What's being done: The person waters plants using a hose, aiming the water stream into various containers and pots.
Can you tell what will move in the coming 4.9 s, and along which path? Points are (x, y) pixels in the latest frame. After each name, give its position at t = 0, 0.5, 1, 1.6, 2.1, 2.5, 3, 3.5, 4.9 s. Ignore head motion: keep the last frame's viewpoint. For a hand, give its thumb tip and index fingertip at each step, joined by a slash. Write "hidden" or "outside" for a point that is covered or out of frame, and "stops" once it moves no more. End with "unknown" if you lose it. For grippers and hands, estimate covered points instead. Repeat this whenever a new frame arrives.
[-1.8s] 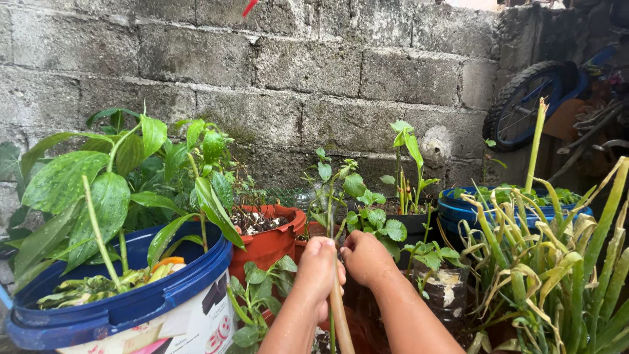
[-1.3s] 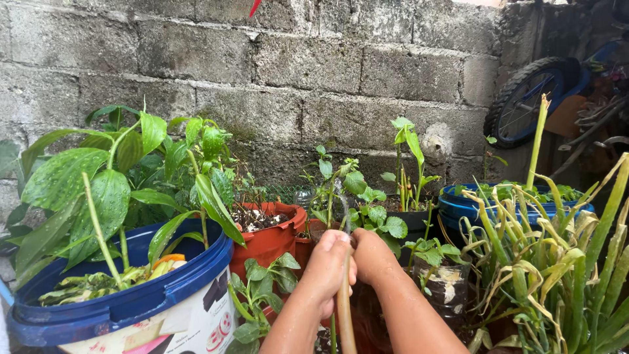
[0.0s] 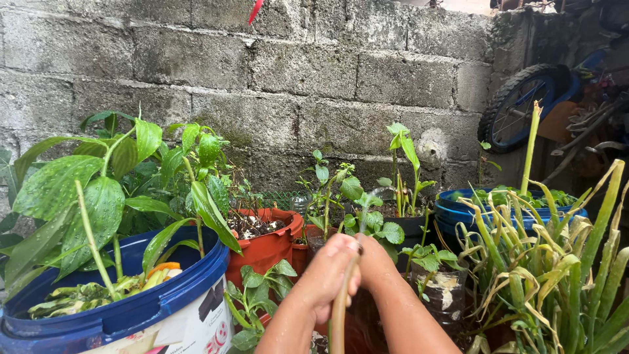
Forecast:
tan garden hose: (339, 305) (341, 305) (342, 306) (345, 307) (343, 308) (343, 310) (331, 315) (332, 315) (359, 309)
left hand: (355, 243)/(360, 252) (361, 246)/(367, 257) (362, 250)/(368, 259) (364, 250)/(370, 263) (361, 251)/(368, 260) (352, 254)/(357, 263) (334, 253)/(341, 261) (330, 251)/(335, 258) (320, 244)/(312, 246)
right hand: (347, 255)/(350, 253) (347, 256)/(353, 253) (346, 256)/(351, 253) (345, 256)/(351, 254) (346, 255)/(353, 253) (346, 256)/(354, 253) (349, 256)/(357, 250) (345, 256)/(355, 252) (333, 238)/(329, 239)

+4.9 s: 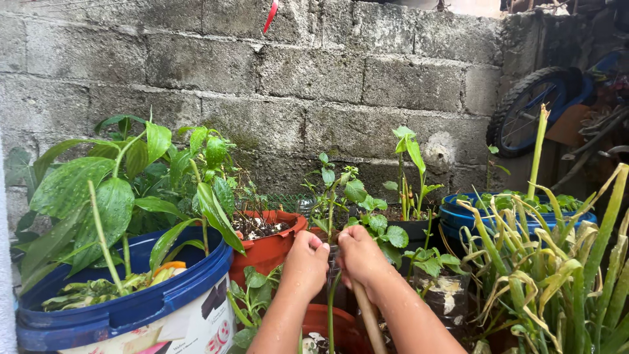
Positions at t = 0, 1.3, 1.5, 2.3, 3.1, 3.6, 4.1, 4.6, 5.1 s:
tan garden hose: (366, 310) (365, 292) (364, 301) (358, 302) (361, 300) (360, 301) (371, 295) (376, 300) (388, 324)
left hand: (328, 245)/(320, 247) (295, 241)/(294, 219) (295, 243)/(295, 227) (296, 239)/(299, 230) (295, 251)/(290, 223) (299, 256)/(294, 220) (297, 256)/(292, 220) stops
right hand: (340, 240)/(336, 240) (315, 219)/(314, 227) (306, 237)/(304, 243) (299, 232)/(298, 238) (301, 228)/(298, 235) (305, 230)/(303, 237) (327, 221)/(327, 224) (339, 221)/(342, 226) (355, 235)/(359, 240)

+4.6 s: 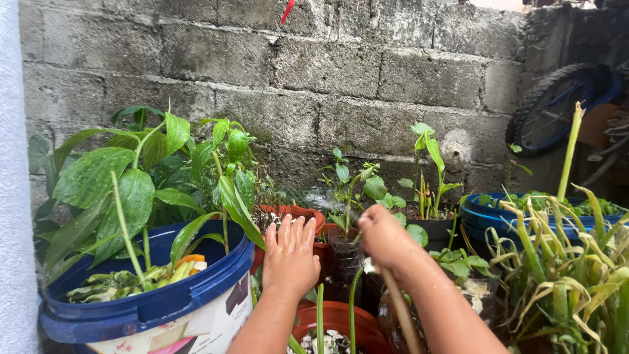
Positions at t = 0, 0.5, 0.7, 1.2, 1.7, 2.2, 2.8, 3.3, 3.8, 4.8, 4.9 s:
tan garden hose: (397, 300) (411, 324) (422, 338) outside outside outside (451, 345) (459, 328) (455, 313) (449, 311) (449, 311)
right hand: (360, 219)/(362, 225) (377, 234)/(379, 239) (392, 251)/(395, 257) (393, 269)/(396, 273) (403, 276)/(405, 280) (403, 289)/(403, 295) (398, 280)/(402, 286) (404, 262)/(405, 266) (403, 255)/(404, 263) (397, 254)/(398, 259) (398, 254)/(399, 259)

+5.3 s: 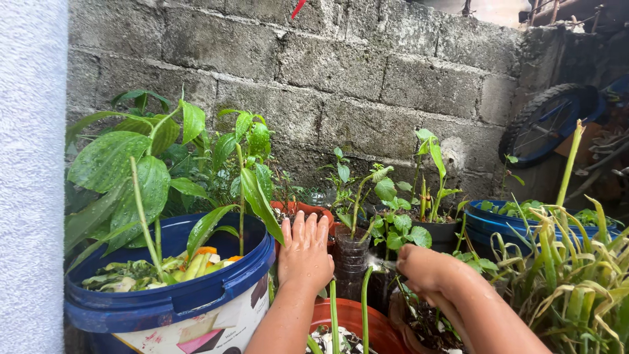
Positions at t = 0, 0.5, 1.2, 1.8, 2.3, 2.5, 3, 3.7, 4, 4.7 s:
tan garden hose: (448, 311) (425, 307) (400, 292) (404, 294) (408, 295) (408, 295) (402, 295) (405, 295) (406, 296) (401, 302)
right hand: (401, 265)/(400, 269) (355, 266)/(355, 270) (341, 233)/(340, 239) (348, 233)/(347, 237) (346, 230)/(345, 238) (345, 229)/(344, 239) (345, 226)/(344, 235) (349, 234)/(351, 238) (348, 234)/(352, 238) (344, 240)/(347, 243)

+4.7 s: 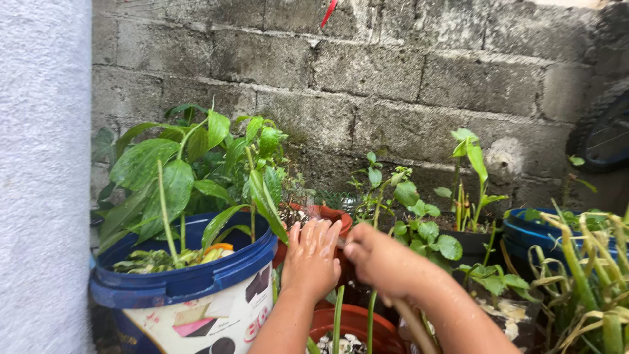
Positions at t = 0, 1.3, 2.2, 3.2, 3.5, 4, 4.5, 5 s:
tan garden hose: (411, 319) outside outside hidden hidden hidden (387, 292) (382, 297)
right hand: (353, 247)/(357, 251) (420, 280)/(427, 287) (483, 277)/(495, 281) (375, 304)/(382, 301) (366, 315)/(371, 312) (374, 311)/(375, 307) (383, 299)/(385, 302) (378, 307)/(380, 311)

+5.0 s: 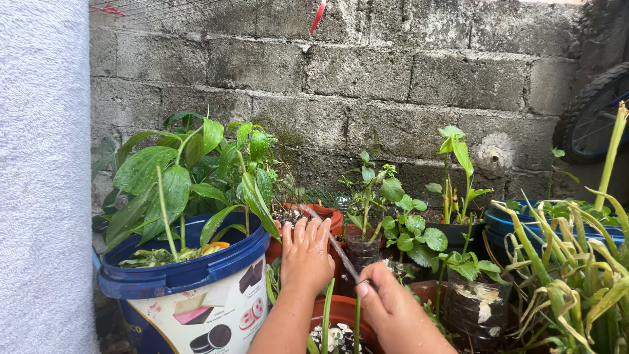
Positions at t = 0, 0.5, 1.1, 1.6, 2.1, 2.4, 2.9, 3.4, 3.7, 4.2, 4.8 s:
tan garden hose: (363, 281) (363, 280) (364, 282) (350, 262) (350, 270) (349, 276) (343, 289) (348, 278) (361, 270) (364, 273) (392, 267)
left hand: (324, 252)/(325, 219) (324, 253)/(325, 219) (326, 255)/(324, 220) (327, 257)/(324, 223) (334, 260)/(327, 226) (324, 245)/(322, 236) (318, 234)/(303, 217) (322, 238)/(308, 219) (325, 233)/(310, 212) (339, 212)/(333, 202) (333, 228)/(334, 223)
right hand: (358, 290)/(361, 294) (358, 288)/(363, 287) (359, 291)/(362, 291) (343, 267)/(350, 267) (338, 287)/(342, 288) (345, 284)/(347, 287) (339, 294)/(340, 296) (345, 283)/(347, 286) (352, 277)/(355, 279) (361, 278)/(362, 282) (386, 278)/(387, 282)

